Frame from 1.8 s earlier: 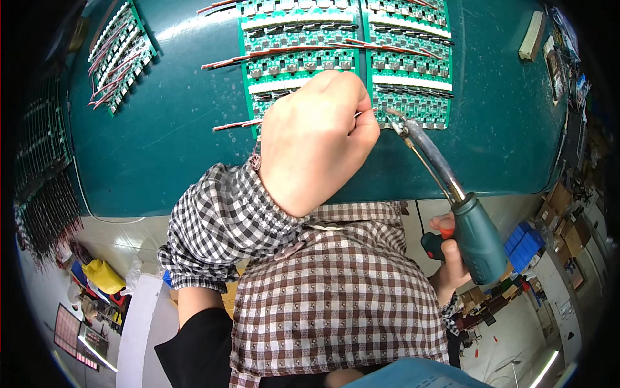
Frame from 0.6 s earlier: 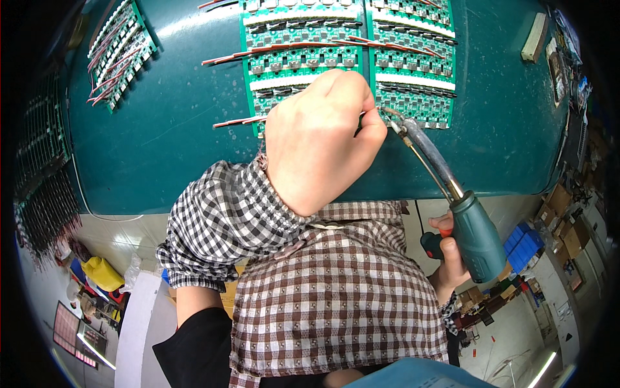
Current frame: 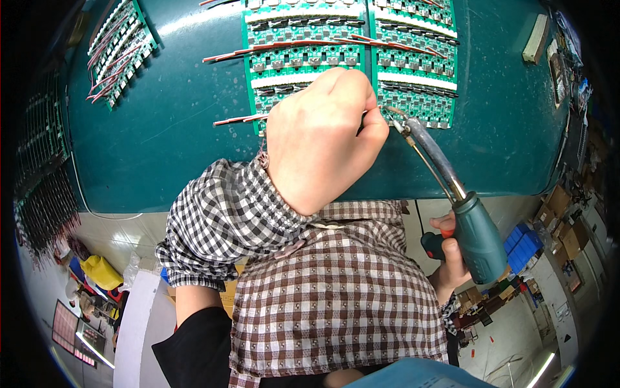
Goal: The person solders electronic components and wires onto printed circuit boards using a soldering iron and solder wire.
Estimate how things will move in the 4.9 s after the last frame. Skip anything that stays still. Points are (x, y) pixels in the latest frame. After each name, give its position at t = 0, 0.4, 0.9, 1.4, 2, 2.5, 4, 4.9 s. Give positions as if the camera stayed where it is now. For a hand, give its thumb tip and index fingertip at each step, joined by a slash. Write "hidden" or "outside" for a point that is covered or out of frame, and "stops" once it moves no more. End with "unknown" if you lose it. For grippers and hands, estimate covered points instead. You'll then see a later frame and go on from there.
green soldering gun: (472, 214) (474, 216) (493, 220) (566, 168) (494, 208) (467, 235) (462, 236) (459, 236)
thin red, white and black wire lead: (366, 112) (364, 113) (371, 113) (296, 145) (321, 139) (345, 140) stops
left hand: (362, 107)/(362, 106) (360, 108)/(359, 107) (368, 111)/(368, 110) (301, 140)/(294, 141) (328, 135)/(323, 134) (343, 133)/(343, 133) (344, 139)/(343, 137) (346, 140)/(343, 139)
right hand: (435, 241)/(464, 207) (437, 241)/(466, 207) (469, 245)/(472, 215) (559, 158)/(560, 159) (485, 230)/(477, 198) (441, 265)/(446, 225) (425, 262)/(452, 222) (425, 263)/(446, 225)

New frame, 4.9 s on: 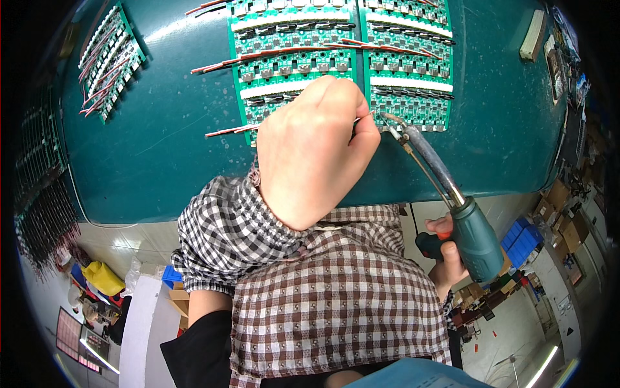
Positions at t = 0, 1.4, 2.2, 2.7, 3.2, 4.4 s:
green soldering gun: (470, 219) (468, 220) (510, 194) (516, 171) (517, 169) (525, 141)
left hand: (356, 118)/(353, 115) (359, 117)/(355, 117) (344, 140)/(358, 124) (336, 148)/(367, 121) (330, 152)/(372, 122) outside
right hand: (438, 247)/(455, 209) (436, 246)/(453, 212) (501, 219)/(485, 186) (519, 194)/(495, 165) (519, 194)/(495, 164) (526, 162)/(504, 138)

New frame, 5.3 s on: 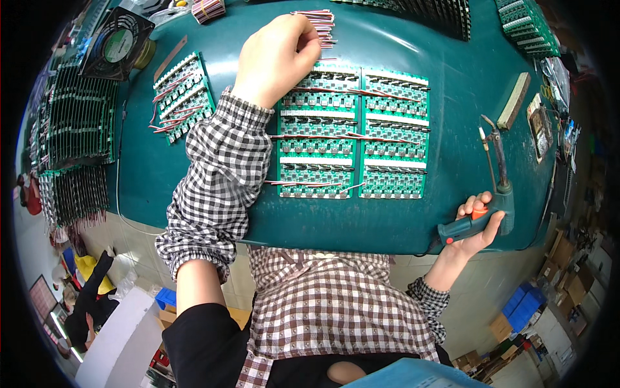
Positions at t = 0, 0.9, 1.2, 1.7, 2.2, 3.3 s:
green soldering gun: (503, 197) (501, 229) (500, 232) (496, 241) (484, 251) (471, 260)
thin red, white and black wire lead: (320, 43) hidden hidden hidden (375, 177) (366, 184)
left hand: (316, 40)/(308, 33) (343, 209)/(359, 194) (350, 193)/(364, 181) (357, 187)/(368, 183) (362, 181)/(365, 179) (367, 183)/(365, 180)
right hand: (505, 216)/(484, 197) (502, 250)/(482, 226) (501, 254)/(481, 230) (495, 262)/(480, 234) (477, 274)/(463, 246) (456, 276)/(455, 247)

